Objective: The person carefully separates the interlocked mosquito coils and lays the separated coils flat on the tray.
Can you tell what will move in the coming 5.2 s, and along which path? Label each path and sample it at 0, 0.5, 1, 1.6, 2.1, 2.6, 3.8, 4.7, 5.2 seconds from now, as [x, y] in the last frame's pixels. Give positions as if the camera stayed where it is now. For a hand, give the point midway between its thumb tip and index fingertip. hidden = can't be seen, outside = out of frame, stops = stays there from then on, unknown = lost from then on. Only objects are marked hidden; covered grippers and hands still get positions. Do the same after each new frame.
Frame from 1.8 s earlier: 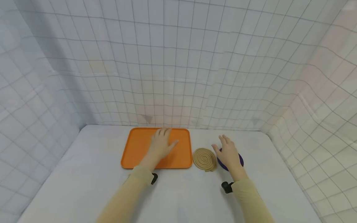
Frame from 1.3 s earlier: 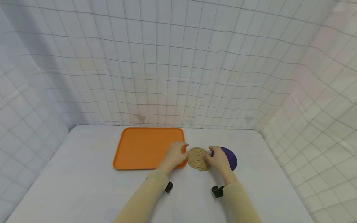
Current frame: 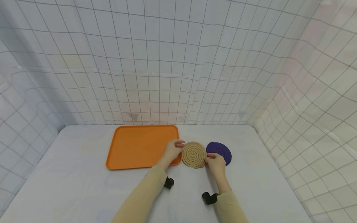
tan spiral mosquito coil: [194, 154] [190, 154] [181, 157] [175, 163] [170, 165] [168, 171] [170, 165] [167, 168] [164, 170]
tan spiral mosquito coil: [194, 154] [191, 154] [181, 157] [176, 163] [171, 165] [170, 171] [171, 164] [168, 167] [165, 167]
left hand: [179, 146] [175, 145] [165, 150] [158, 155] [156, 157] [160, 159] [155, 156] [152, 158] [148, 158]
right hand: [199, 157] [196, 157] [186, 158] [182, 158] [178, 161] [172, 164] [174, 158] [171, 161] [167, 162]

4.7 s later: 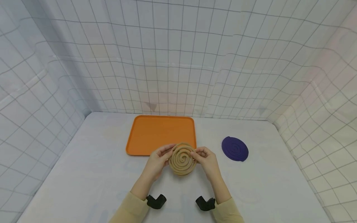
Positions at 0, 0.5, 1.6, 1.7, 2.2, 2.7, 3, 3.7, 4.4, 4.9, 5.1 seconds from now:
tan spiral mosquito coil: [182, 159] [179, 160] [176, 159] [176, 158] [176, 156] [176, 155] [175, 155] [174, 157] [176, 161] [174, 158] [173, 157]
tan spiral mosquito coil: [184, 158] [180, 158] [177, 156] [177, 155] [177, 154] [177, 154] [179, 157] [178, 162] [183, 164] stops
left hand: [169, 148] [165, 148] [160, 149] [160, 148] [159, 148] [159, 147] [160, 148] [162, 153] [168, 155] [165, 152] [163, 151]
right hand: [186, 152] [182, 153] [179, 152] [179, 152] [178, 154] [178, 156] [180, 159] [180, 162] [177, 162] stops

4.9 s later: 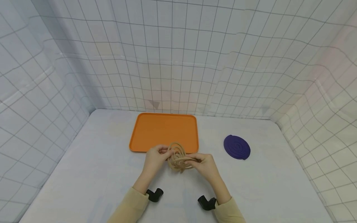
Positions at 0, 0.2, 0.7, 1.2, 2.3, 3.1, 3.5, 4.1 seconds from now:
tan spiral mosquito coil: [176, 155] [176, 154] [175, 153] [174, 154] [179, 160] [176, 150] [176, 148] [172, 145]
tan spiral mosquito coil: [185, 162] [186, 162] [184, 162] [184, 161] [181, 159] [177, 152] [179, 149] [183, 148]
left hand: [167, 150] [165, 148] [164, 147] [164, 147] [169, 148] [160, 143] [160, 143] [156, 142]
right hand: [179, 160] [178, 160] [180, 159] [180, 158] [177, 155] [179, 156] [180, 154] [183, 150]

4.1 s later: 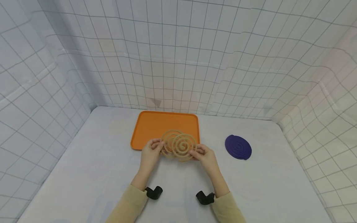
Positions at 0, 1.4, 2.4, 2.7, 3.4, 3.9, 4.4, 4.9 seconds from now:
tan spiral mosquito coil: [173, 144] [149, 134] [146, 139] stops
tan spiral mosquito coil: [184, 147] [188, 137] [185, 136] [180, 135] [172, 137] [171, 138] stops
left hand: [157, 141] [133, 134] [126, 137] [125, 140] [126, 140] [126, 141] [126, 141] [142, 129]
right hand: [184, 149] [189, 139] [185, 137] [181, 137] [173, 136] [172, 137] [176, 137] [200, 136]

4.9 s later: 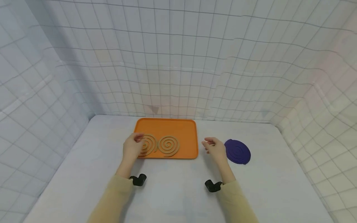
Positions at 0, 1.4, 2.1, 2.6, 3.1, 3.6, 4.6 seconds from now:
purple double mosquito coil: [238, 152] [237, 152] [233, 151] [223, 146] [211, 148] [199, 154] [190, 164]
left hand: [139, 136] [217, 145] [216, 144] [205, 141] [193, 143] [183, 147] [180, 151]
right hand: [198, 141] [245, 154] [239, 153] [229, 148] [217, 150] [206, 156] [196, 156]

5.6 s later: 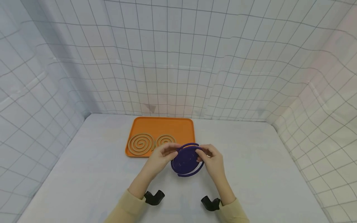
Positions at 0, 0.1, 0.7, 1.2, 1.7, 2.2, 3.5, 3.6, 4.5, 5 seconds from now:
purple double mosquito coil: [187, 160] [189, 158] [188, 157] [185, 160] [182, 161] [181, 162] [183, 166] [183, 166] [184, 155] [183, 157]
left hand: [174, 150] [173, 151] [170, 151] [169, 151] [166, 150] [165, 150] [171, 154] [170, 154] [167, 153] [166, 152]
right hand: [191, 149] [193, 148] [195, 150] [190, 151] [188, 152] [185, 156] [186, 160] [186, 159] [188, 154] [187, 153]

